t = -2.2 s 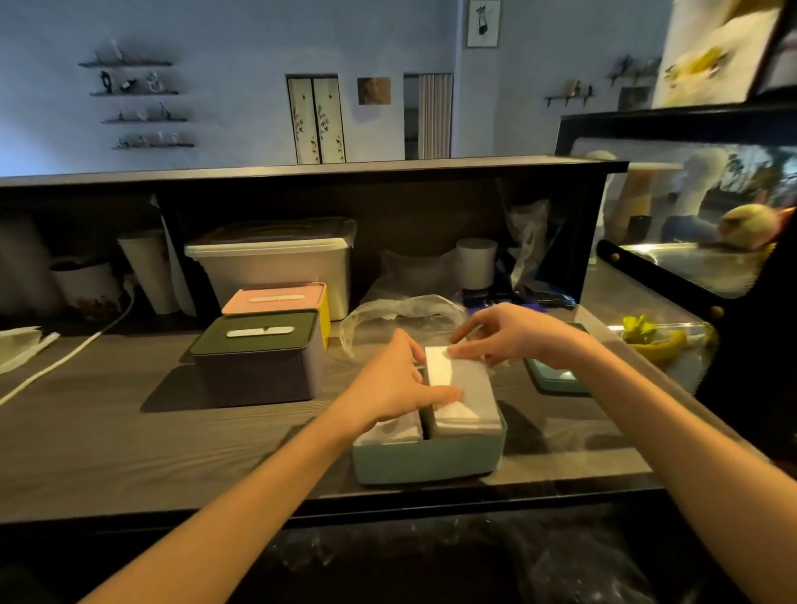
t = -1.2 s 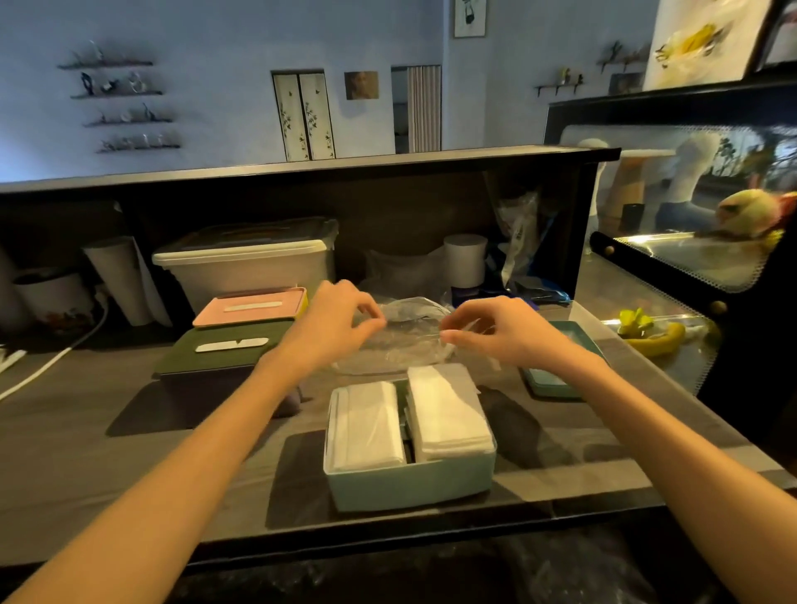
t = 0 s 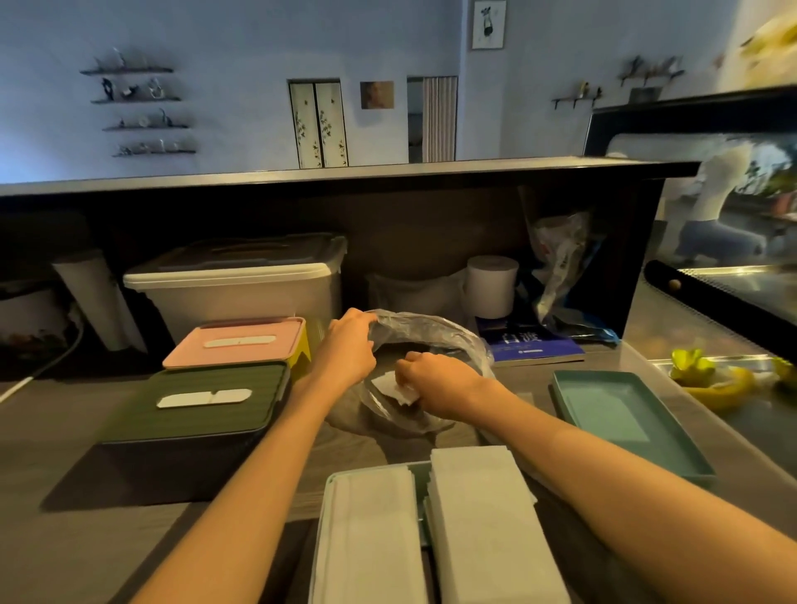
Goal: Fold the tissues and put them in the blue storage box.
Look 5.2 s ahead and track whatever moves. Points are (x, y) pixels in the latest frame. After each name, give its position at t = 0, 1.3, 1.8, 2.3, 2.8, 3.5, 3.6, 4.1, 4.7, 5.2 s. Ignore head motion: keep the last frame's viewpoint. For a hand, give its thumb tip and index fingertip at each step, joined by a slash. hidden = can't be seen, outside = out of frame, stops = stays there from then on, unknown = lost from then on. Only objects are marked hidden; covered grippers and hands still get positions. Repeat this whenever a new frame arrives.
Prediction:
blue box lid: (626, 423) (626, 423) (626, 423) (626, 423) (626, 423) (626, 423) (626, 423) (626, 423) (626, 423) (599, 370)
clear plastic bag: (417, 367) (404, 393) (403, 403) stops
white tissue: (396, 387) (424, 379) (414, 392) (415, 403) (409, 396) (373, 541) (367, 553) outside outside outside
left hand: (369, 342)/(374, 310) (416, 343)/(393, 322) (403, 393)/(395, 377) (391, 365)/(399, 378) (397, 391)/(394, 376) (366, 520)/(346, 465) (359, 545)/(342, 479) (369, 594)/(380, 499) (384, 550)/(394, 479) (401, 455)/(400, 426)
right hand: (416, 398)/(400, 376) (428, 377)/(431, 358) (421, 392)/(420, 378) (418, 414)/(415, 362) (429, 398)/(429, 373) (388, 431)/(385, 420) (380, 445)/(379, 431) (448, 514)/(436, 453) (508, 434)/(504, 412) (579, 404)/(598, 403)

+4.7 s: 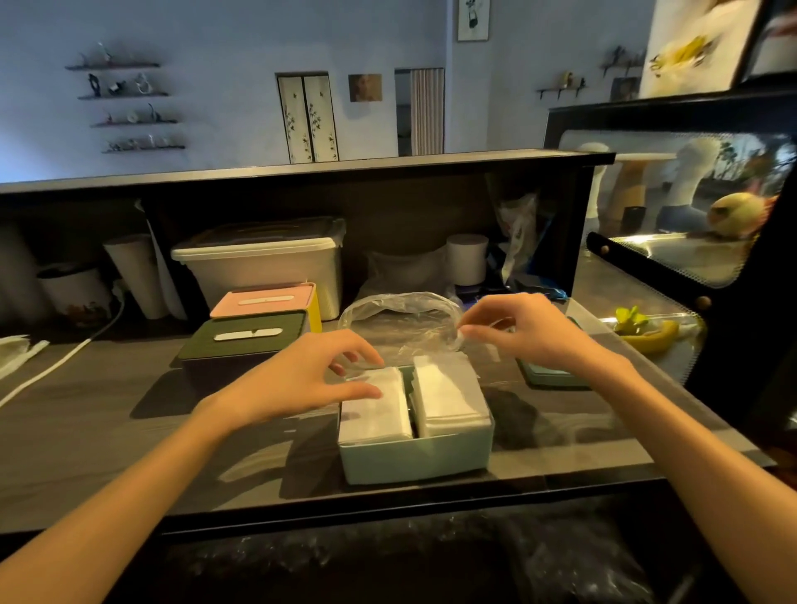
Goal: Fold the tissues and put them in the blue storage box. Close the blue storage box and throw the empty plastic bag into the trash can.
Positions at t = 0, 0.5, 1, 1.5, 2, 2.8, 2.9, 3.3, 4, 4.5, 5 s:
blue box lid: (552, 366) (536, 308) (418, 282) (414, 350) (416, 384) (414, 393) (415, 394) (414, 393) (415, 395) (415, 394) (415, 388)
left hand: (382, 391)/(387, 363) (391, 350)/(390, 336) (395, 337)/(400, 227) (391, 401)/(400, 301) (390, 430)/(406, 332) (365, 444)/(385, 350) (365, 443)/(385, 350) (364, 441)/(385, 348) (359, 443)/(388, 349) (368, 426)/(388, 352) (376, 453)/(384, 356)
right hand: (461, 337)/(460, 326) (520, 331)/(531, 329) (469, 236)/(445, 253) (466, 393)/(433, 292) (472, 419)/(434, 329) (478, 432)/(436, 338) (475, 431)/(436, 338) (476, 428)/(439, 337) (474, 434)/(439, 341) (478, 440)/(439, 343) (460, 422)/(451, 336)

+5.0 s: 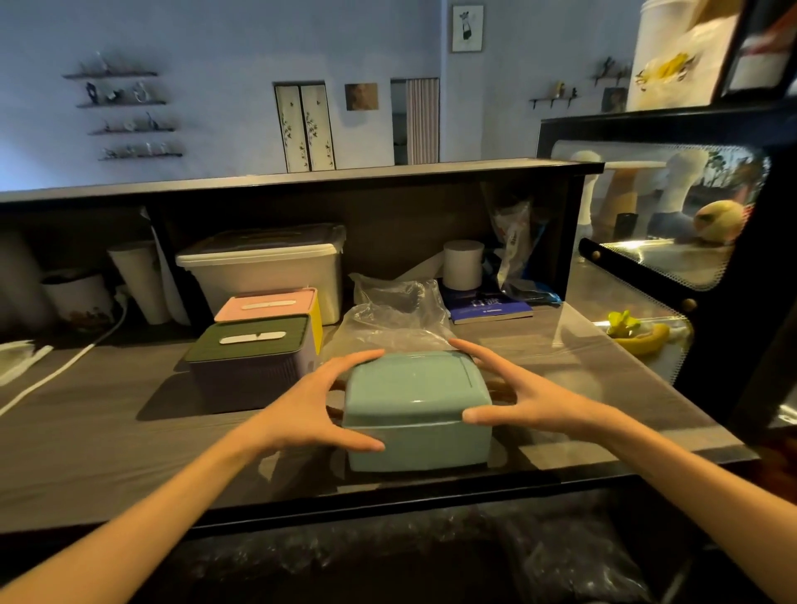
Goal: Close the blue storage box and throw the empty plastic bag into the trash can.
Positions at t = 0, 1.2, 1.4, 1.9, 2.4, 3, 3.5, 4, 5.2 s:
blue storage box: (418, 438) (491, 364) (492, 368) (432, 346) (400, 348) stops
clear plastic bag: (394, 319) (394, 319) (394, 331) (400, 235) (404, 229) (411, 233) (401, 219) (471, 270) (499, 284)
left hand: (379, 449)/(385, 357) (391, 358)/(396, 324) (381, 345)/(383, 347) (364, 225)/(370, 215) (356, 182)/(374, 212) (391, 232)/(388, 217) (375, 212)/(404, 216) (442, 262)/(434, 242) (422, 298)/(419, 267)
right hand: (459, 419)/(450, 337) (523, 314)/(507, 343) (518, 314)/(510, 346) (456, 294)/(460, 332) (423, 298)/(456, 263) (452, 245)/(450, 226) (416, 280)/(413, 262) (445, 312)/(434, 306) (442, 344)/(437, 273)

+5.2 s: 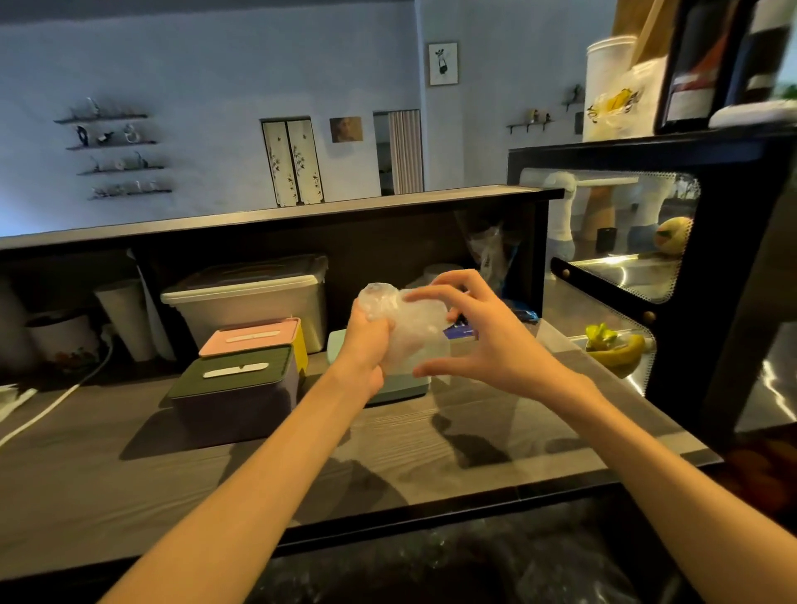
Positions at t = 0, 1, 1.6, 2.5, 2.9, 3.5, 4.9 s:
clear plastic bag: (405, 324) (604, 409) outside outside outside outside hidden
left hand: (396, 324)/(393, 295) (571, 365)/(607, 387) (796, 576)/outside outside outside outside (347, 399)/(344, 401)
right hand: (411, 369)/(404, 302) (616, 440)/(606, 412) outside outside outside outside (418, 415)/(417, 397)

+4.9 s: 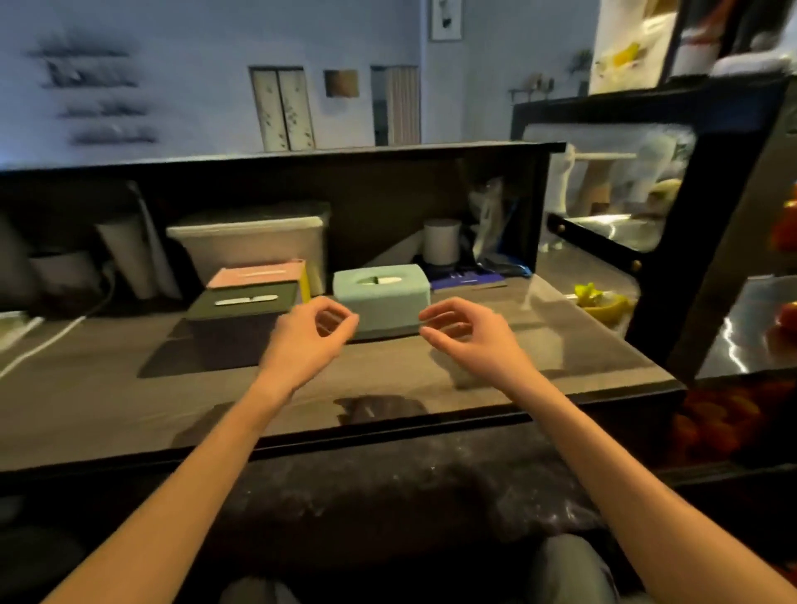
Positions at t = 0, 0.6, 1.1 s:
purple box with green lid: (243, 324) (249, 325) (279, 322)
yellow box with pink lid: (260, 276) (260, 276) (287, 272)
left hand: (357, 317)/(353, 320) (227, 280)/(224, 275) (256, 276)/(258, 277)
right hand: (422, 333)/(421, 318) (348, 321)/(352, 279) (354, 299)/(354, 271)

